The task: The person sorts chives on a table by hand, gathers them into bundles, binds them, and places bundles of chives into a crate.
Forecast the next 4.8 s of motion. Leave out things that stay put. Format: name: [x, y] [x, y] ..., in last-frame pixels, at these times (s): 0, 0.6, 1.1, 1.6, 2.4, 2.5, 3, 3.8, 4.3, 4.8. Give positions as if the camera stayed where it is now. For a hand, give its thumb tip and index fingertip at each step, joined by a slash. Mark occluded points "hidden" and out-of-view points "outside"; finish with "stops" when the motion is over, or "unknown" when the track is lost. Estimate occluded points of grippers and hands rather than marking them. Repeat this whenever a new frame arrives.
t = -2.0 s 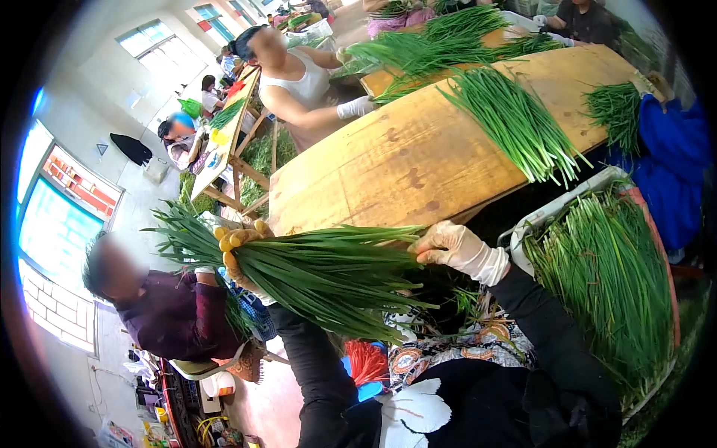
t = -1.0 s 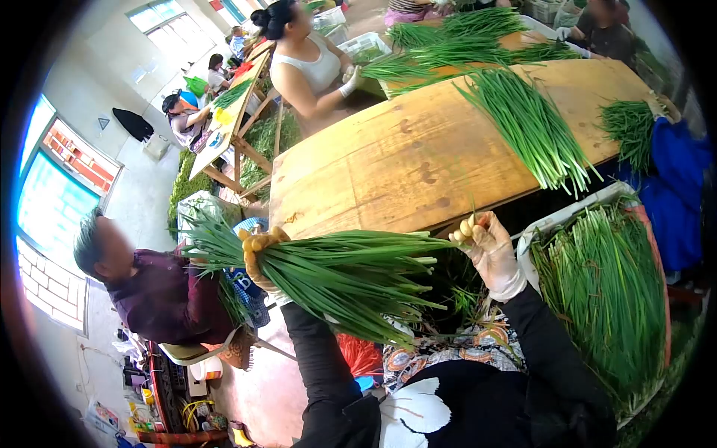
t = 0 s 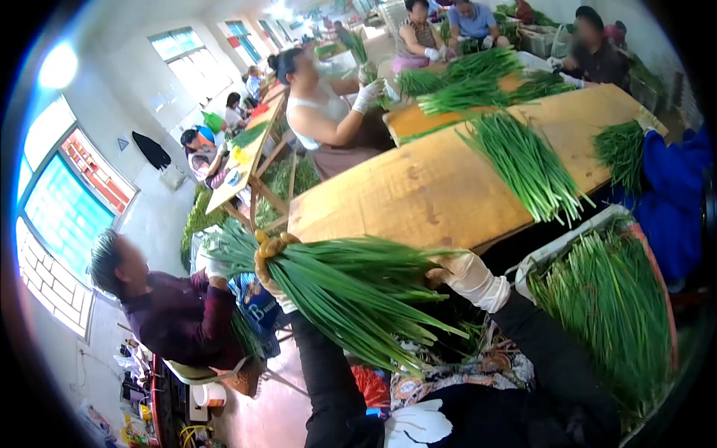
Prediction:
large bunch of green chives: [334, 282] [327, 267] [337, 274] [340, 271] [350, 277] [352, 278] [348, 274] [334, 274] [332, 277] [305, 277]
left hand: [255, 251]/[259, 236] [275, 244]/[279, 241] [263, 238]/[270, 218] [264, 244]/[266, 224] [278, 246]/[281, 225] [280, 247]/[283, 225] [277, 253]/[279, 232] [254, 249]/[259, 237] [254, 260]/[257, 249] [212, 261]/[227, 243]
right hand: [428, 274]/[424, 252] [449, 268]/[435, 272] [467, 228]/[460, 234] [484, 252]/[489, 226] [427, 295]/[423, 287] [423, 296]/[426, 291] [433, 301]/[429, 285] [435, 301]/[434, 278] [445, 279]/[441, 274] [450, 301]/[449, 270]

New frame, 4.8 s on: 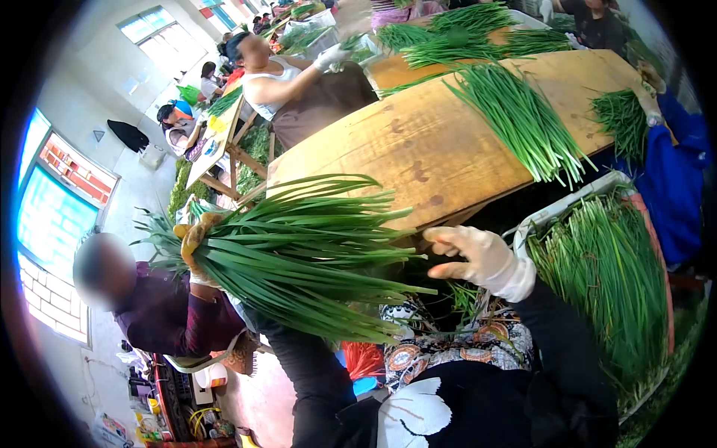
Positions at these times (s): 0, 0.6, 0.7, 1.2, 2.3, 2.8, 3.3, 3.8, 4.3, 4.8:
large bunch of green chives: [282, 255] [273, 257] [287, 257] [306, 239] [560, 107] [583, 160] [572, 166] [598, 160] [595, 156] [584, 152]
left hand: [180, 250]/[194, 227] [176, 244]/[188, 235] [181, 240]/[188, 226] [217, 229]/[215, 205] [549, 209]/[510, 98] [440, 257]/[440, 239] [480, 244]/[487, 238] [432, 267]/[435, 266] [495, 244]/[487, 225] [489, 243]/[494, 234]
right hand: [445, 279]/[443, 242] [440, 291]/[430, 244] [406, 270]/[394, 240] [431, 238]/[429, 228] [482, 167]/[478, 124] [619, 128]/[613, 97] [584, 148]/[574, 114] [631, 141]/[624, 109] [616, 136]/[610, 108] [540, 169]/[545, 137]

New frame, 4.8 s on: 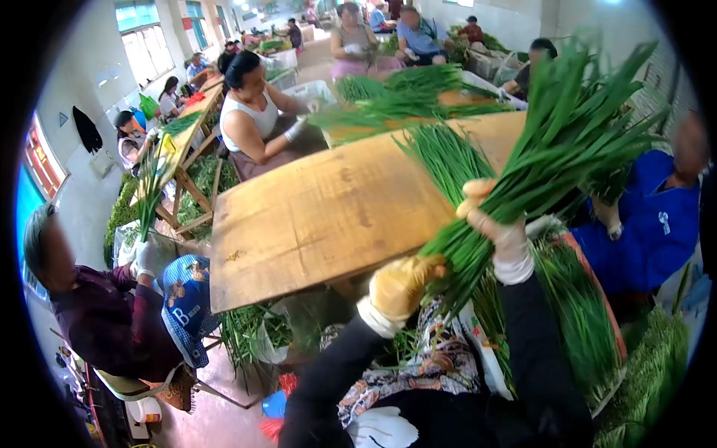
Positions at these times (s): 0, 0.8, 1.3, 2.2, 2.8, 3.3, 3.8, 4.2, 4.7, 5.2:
large bunch of green chives: [515, 190] [499, 162] [503, 178] [222, 210] [233, 235] [244, 218] stops
small bunch of green chives: hidden hidden hidden hidden hidden [317, 194] [331, 184] [362, 179] hidden hidden
left hand: [433, 267]/[436, 259] [406, 258]/[407, 238] [351, 342]/[350, 291] [186, 250]/[180, 224] [239, 266]/[208, 251] [294, 271]/[286, 255] [339, 234]/[295, 208] [359, 219]/[346, 207] [399, 200]/[371, 190] [460, 202]/[455, 187]
right hand: [478, 203]/[483, 177] [517, 131]/[510, 115] [515, 129]/[505, 115] [206, 166]/[207, 170] [281, 226]/[285, 214] [421, 265]/[409, 259] [535, 286]/[527, 283] [554, 297]/[547, 294] [573, 295]/[569, 289] [597, 304]/[593, 299]

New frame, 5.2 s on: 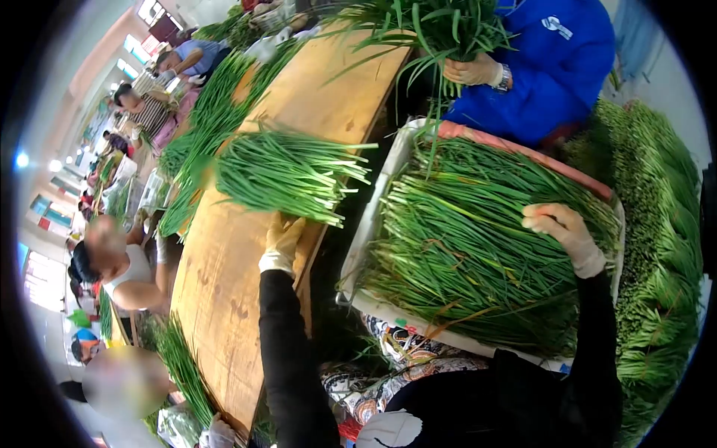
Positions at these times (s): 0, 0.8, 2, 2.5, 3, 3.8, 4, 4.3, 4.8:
large bunch of untrimmed chives: hidden [482, 215] [484, 226] [476, 232] [475, 242] [478, 254] [533, 231] [658, 183] hidden
left hand: [303, 218]/[289, 203] [400, 250]/[401, 229] [396, 226]/[404, 210] [401, 241]/[402, 230] [408, 232]/[409, 218] [432, 239]/[424, 212] [438, 239]/[428, 214] [438, 243]/[429, 217] [323, 303]/[487, 235]
right hand: [544, 224]/[535, 216] [401, 254]/[396, 220] [422, 248]/[403, 216] [420, 262]/[398, 201] [410, 271]/[393, 204] [454, 230]/[447, 193] [569, 178]/[550, 141] unknown

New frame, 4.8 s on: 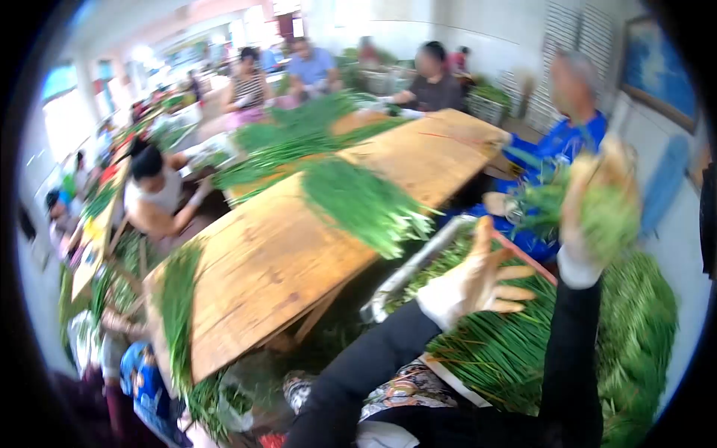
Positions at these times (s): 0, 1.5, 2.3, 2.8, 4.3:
large bunch of untrimmed chives: [571, 207] [247, 297] [175, 228] [165, 229] [248, 244]
left hand: [455, 223]/[499, 250] [231, 269]/[237, 274] [174, 214]/[167, 189] [149, 192]/[153, 171] [285, 348]/[279, 329]
right hand: [598, 139]/[616, 114] [229, 279]/[238, 281] [172, 264]/[160, 218] [139, 204]/[139, 199] [203, 83]/[196, 109]

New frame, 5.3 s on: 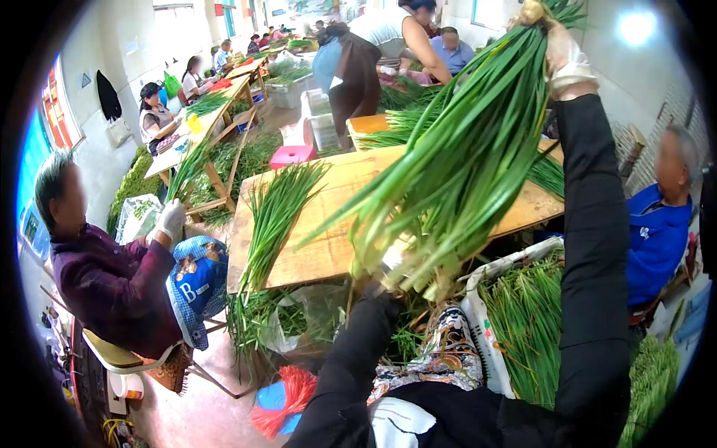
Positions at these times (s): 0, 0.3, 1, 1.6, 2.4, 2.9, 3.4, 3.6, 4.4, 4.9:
large bunch of untrimmed chives: [470, 146] [486, 140] [489, 160] [523, 173] [508, 180] [511, 157] [487, 163] [490, 172] [502, 162] [514, 187]
left hand: [406, 224]/[430, 216] [453, 268]/[466, 266] [417, 247]/[425, 222] [421, 257]/[418, 213] [459, 280]/[467, 272] [402, 307]/[404, 309] [428, 254]/[431, 239] [408, 258]/[421, 249] [397, 297]/[390, 292] [426, 329]/[425, 324]
right hand: [539, 2]/[532, 7] [541, 24]/[526, 28] [541, 39]/[527, 38] [566, 62]/[565, 69] [560, 73]/[548, 78] [560, 58]/[551, 61] [540, 59]/[531, 66] [537, 65]/[529, 70] [567, 60]/[554, 62] [554, 77]/[540, 75]

